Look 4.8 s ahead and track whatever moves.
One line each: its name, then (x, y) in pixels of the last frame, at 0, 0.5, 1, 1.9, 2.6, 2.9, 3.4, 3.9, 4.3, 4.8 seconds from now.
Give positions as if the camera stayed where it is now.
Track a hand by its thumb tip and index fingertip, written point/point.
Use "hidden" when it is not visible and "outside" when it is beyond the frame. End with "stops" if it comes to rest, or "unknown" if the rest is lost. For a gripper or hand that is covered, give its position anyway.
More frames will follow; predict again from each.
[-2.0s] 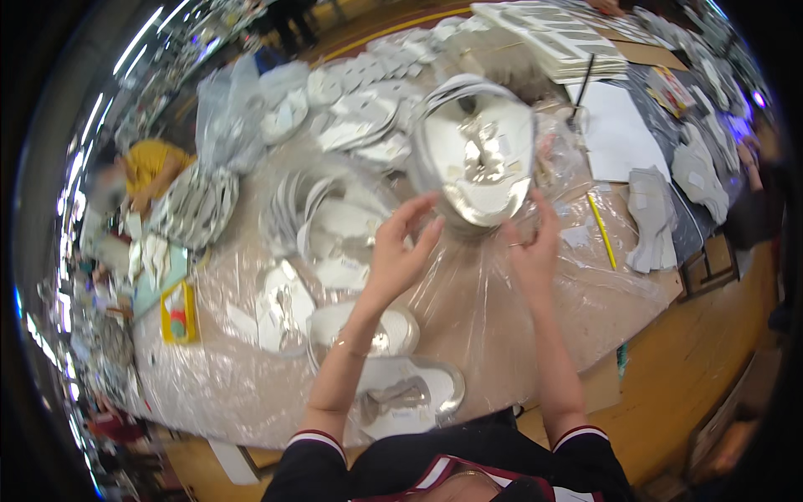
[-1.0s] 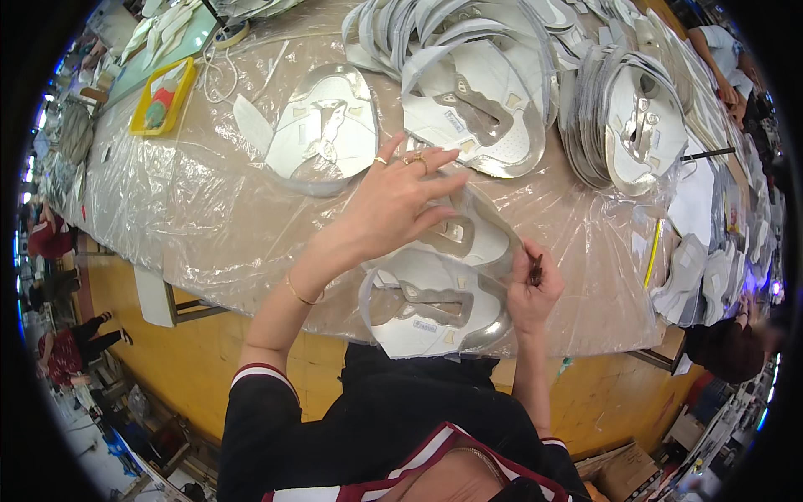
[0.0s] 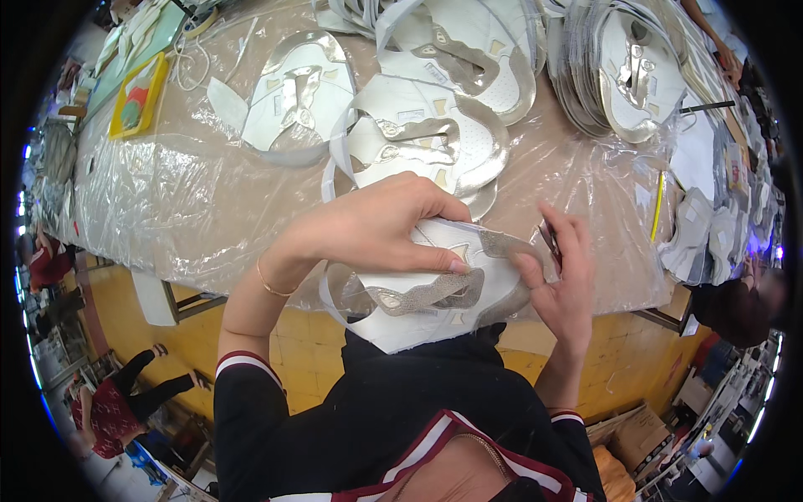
white and gold shoe upper: (433, 289) (430, 313) (425, 312) (424, 319) (424, 318) (432, 289) (428, 272) (448, 253) (433, 292) (433, 295)
small dark thread snips: (551, 243) (498, 268) (500, 278) (498, 283) (497, 280) (547, 252) (553, 239) (568, 244) (490, 230) (492, 230)
left hand: (459, 270)/(459, 244) (459, 299)/(466, 271) (458, 299)/(459, 271) (454, 305)/(461, 278) (455, 304)/(462, 274) (440, 266)/(446, 231) (421, 200)/(428, 179) (414, 220)/(422, 196) (462, 246)/(471, 238) (468, 250)/(473, 243)
right hand: (519, 248)/(537, 214) (492, 286)/(495, 249) (503, 291)/(492, 266) (497, 293)/(487, 271) (498, 286)/(487, 269) (567, 247)/(507, 220) (529, 236)/(514, 226) (550, 236)/(543, 216) (496, 247)/(497, 206) (488, 245)/(492, 212)

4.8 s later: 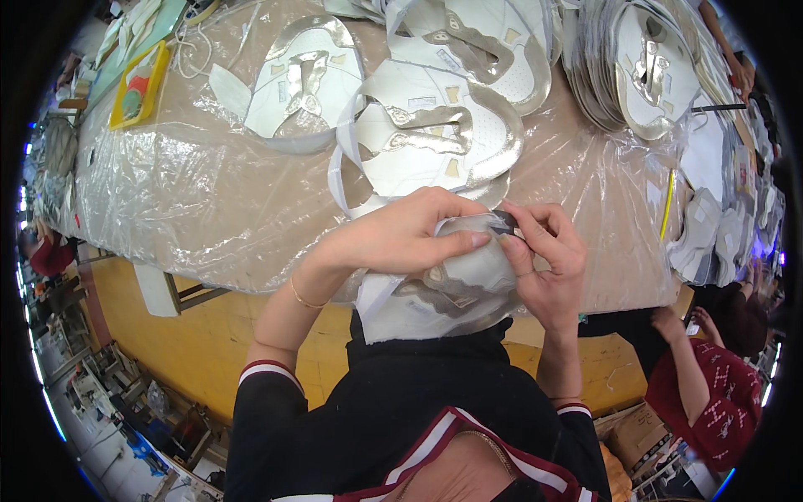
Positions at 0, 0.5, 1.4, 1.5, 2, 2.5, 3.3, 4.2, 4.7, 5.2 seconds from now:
white and gold shoe upper: (442, 289) (437, 288) (456, 257) (464, 240) (467, 245) (475, 238) (513, 220) (477, 177) (461, 167) (467, 172)
small dark thread snips: (506, 223) (509, 220) (547, 226) (564, 205) (480, 198) (491, 200) (572, 208) (548, 142) (494, 153) (476, 147)
left hand: (480, 244)/(485, 236) (486, 236)/(487, 234) (461, 217)/(475, 194) (447, 200)/(458, 177) (459, 208)/(474, 204) (467, 213)/(482, 211) (489, 189)/(496, 184) (463, 164)/(480, 154) (451, 151)/(461, 145) (458, 168)/(444, 178)
right hand: (501, 239)/(506, 205) (500, 231)/(511, 205) (528, 208)/(532, 186) (545, 201)/(558, 177) (479, 214)/(487, 180) (486, 216)/(496, 189) (559, 189)/(571, 166) (532, 136)/(544, 121) (495, 175)/(507, 138) (483, 162)/(475, 130)

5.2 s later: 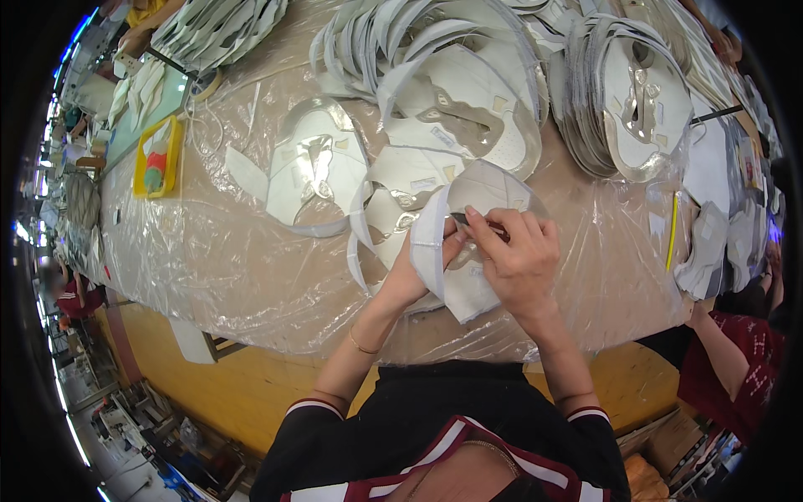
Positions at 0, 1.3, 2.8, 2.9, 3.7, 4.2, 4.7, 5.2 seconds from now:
white and gold shoe upper: (470, 241) (506, 322) (480, 276) (479, 278) (475, 282) (475, 298) stops
small dark thread snips: (474, 223) (535, 340) (520, 290) (518, 289) (544, 281) (515, 290) (513, 293) (509, 300)
left hand: (462, 238)/(450, 249) (488, 325)/(519, 308) (448, 243)/(472, 247) (449, 247)/(471, 249) (460, 232)/(468, 222) (483, 250)/(486, 232) (485, 256)/(489, 241) (485, 262)/(491, 249)
right hand: (482, 235)/(471, 209) (545, 354)/(537, 328) (508, 284)/(522, 268) (504, 283)/(518, 268) (528, 296)/(533, 259) (534, 298)/(518, 279) (536, 301)/(519, 284) (531, 307)/(519, 289)

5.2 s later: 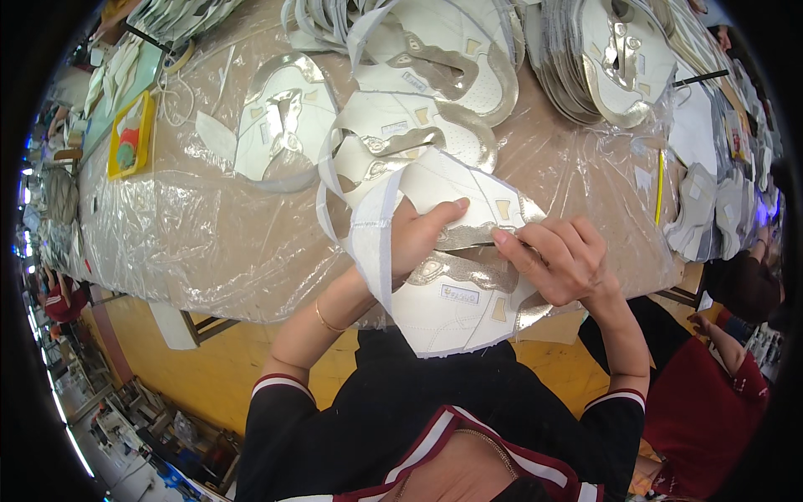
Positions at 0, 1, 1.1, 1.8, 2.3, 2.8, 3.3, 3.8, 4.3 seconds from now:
white and gold shoe upper: (452, 252) (449, 251) (449, 248) (493, 234) (506, 256) (514, 281) (521, 312) (499, 304) (498, 335)
small dark thread snips: (492, 243) (495, 246) (534, 229) (594, 227) hidden hidden hidden (510, 296) (501, 318)
left hand: (464, 205)/(470, 194) (461, 203)/(467, 191) (452, 197)/(459, 186) (384, 226)/(387, 181) (435, 233)/(442, 196) (456, 281)/(463, 246) (479, 285)/(485, 261) (451, 277)/(458, 247) (452, 292)/(460, 264)
right hand: (517, 252)/(503, 229) (514, 251)/(509, 229) (534, 234)/(548, 201) (550, 213)/(536, 182) (577, 172)/(530, 159) (507, 241)/(490, 222) (506, 270)/(497, 250) (495, 304)/(488, 282) (507, 329)/(506, 297)

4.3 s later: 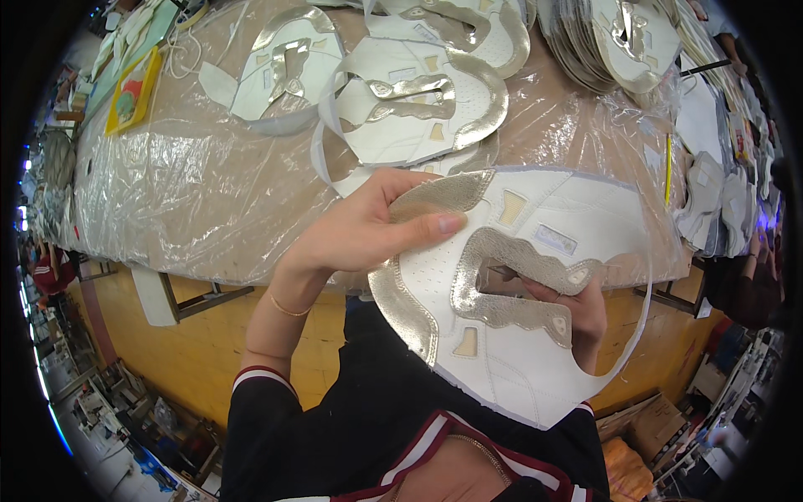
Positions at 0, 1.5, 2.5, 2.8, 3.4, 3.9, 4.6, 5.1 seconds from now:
white and gold shoe upper: (514, 289) (512, 295) (515, 275) (510, 299) (516, 295) (513, 274) (537, 210) (537, 260)
small dark thread snips: (512, 280) hidden hidden hidden (483, 299) (501, 284) (528, 223) (520, 279)
left hand: (461, 228)/(468, 206) (464, 227)/(475, 210) (463, 210)/(467, 197) (461, 224)/(468, 207) (456, 229)/(460, 216) (448, 213)/(461, 187) (456, 189)/(466, 167) (458, 211)/(451, 193)
right hand: (519, 294)/(518, 256) (519, 299)/(521, 258) (514, 252)/(520, 216) (503, 279)/(512, 245) (505, 273)/(474, 264) (493, 283)/(475, 266) (495, 240)/(484, 223) (515, 266)/(488, 259)

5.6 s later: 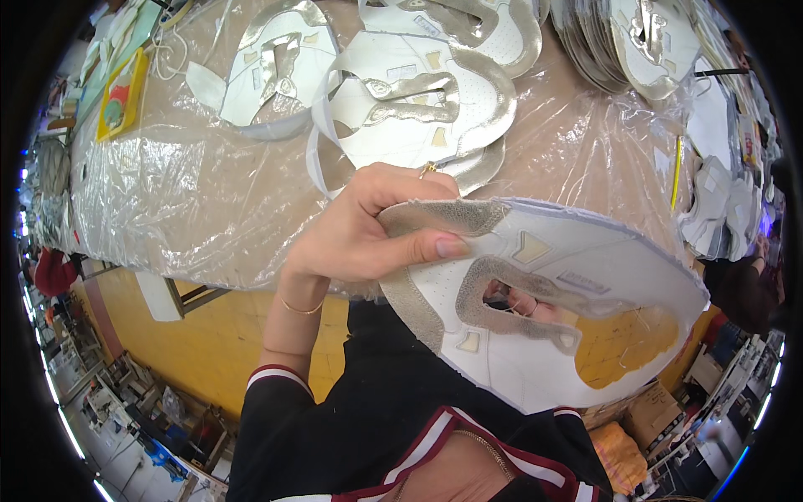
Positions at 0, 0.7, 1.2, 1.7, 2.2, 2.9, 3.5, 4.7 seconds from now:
white and gold shoe upper: (537, 301) (532, 313) (529, 316) (525, 315) (526, 311) (521, 267) (488, 281) (455, 140)
small dark thread snips: (504, 301) (496, 307) (497, 308) (496, 309) (495, 307) (511, 263) hidden (507, 214)
left hand: (462, 259)/(460, 233) (462, 271)/(467, 236) (461, 278)/(470, 238) (461, 278)/(474, 238) (466, 265)/(465, 240) (447, 220)/(461, 193) (447, 236)/(453, 197) (433, 184)/(432, 159)
right hand: (490, 296)/(487, 257) (496, 309)/(484, 273) (505, 314)/(489, 277) (505, 312)/(486, 275) (510, 309)/(482, 276) (546, 245)/(496, 232) (467, 273)/(469, 234) (504, 232)/(531, 182)

